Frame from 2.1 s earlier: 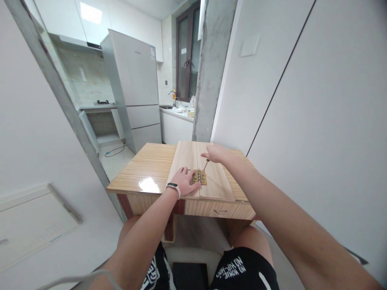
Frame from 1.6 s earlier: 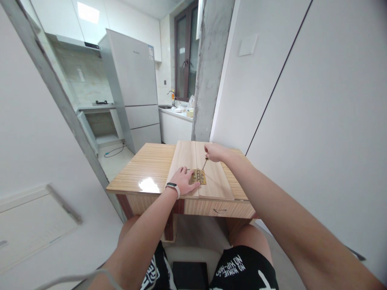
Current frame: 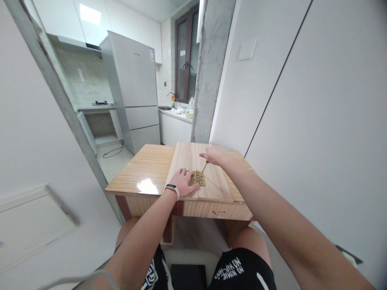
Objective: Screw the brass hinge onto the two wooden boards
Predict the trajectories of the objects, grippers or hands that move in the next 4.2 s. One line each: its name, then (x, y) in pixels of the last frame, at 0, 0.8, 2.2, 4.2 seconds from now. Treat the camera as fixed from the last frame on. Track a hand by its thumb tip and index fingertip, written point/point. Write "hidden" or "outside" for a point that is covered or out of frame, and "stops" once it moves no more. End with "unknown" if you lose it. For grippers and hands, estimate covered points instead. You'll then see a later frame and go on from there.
right hand: (200, 155)/(208, 156) (203, 156)/(209, 155) (207, 160)/(207, 158) unknown

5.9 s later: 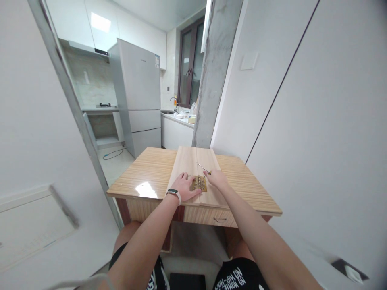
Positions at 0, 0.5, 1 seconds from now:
yellow and black screwdriver: (207, 172) (201, 169) (190, 169)
right hand: (204, 172)/(210, 177) (204, 174)/(204, 173) (189, 172)/(192, 173)

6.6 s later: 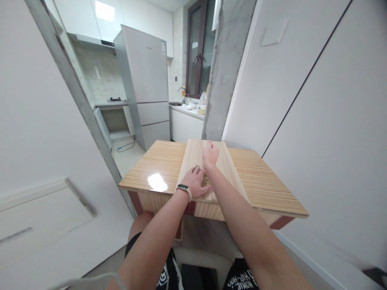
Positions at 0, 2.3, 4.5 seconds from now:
right hand: (210, 141)/(207, 149) (205, 142)/(207, 150) (199, 145)/(205, 150)

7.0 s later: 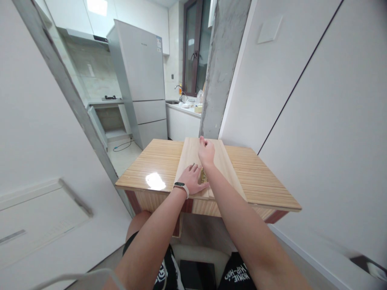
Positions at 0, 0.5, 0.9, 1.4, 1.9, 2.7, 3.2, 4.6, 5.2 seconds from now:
right hand: (202, 136)/(200, 146) (198, 138)/(201, 148) (202, 138)/(201, 146) (200, 151)/(206, 153) (206, 157)/(209, 154) (203, 157)/(205, 153) (198, 155)/(201, 150) (203, 152)/(205, 153) (202, 157)/(205, 156)

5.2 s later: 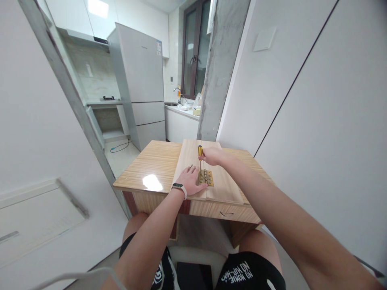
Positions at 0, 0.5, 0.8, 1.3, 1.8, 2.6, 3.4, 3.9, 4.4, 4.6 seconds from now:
right hand: (200, 159)/(203, 157) (197, 165)/(199, 167) (200, 162)/(199, 163) (201, 151)/(204, 151) (203, 154)/(205, 153) (204, 157)/(203, 157) stops

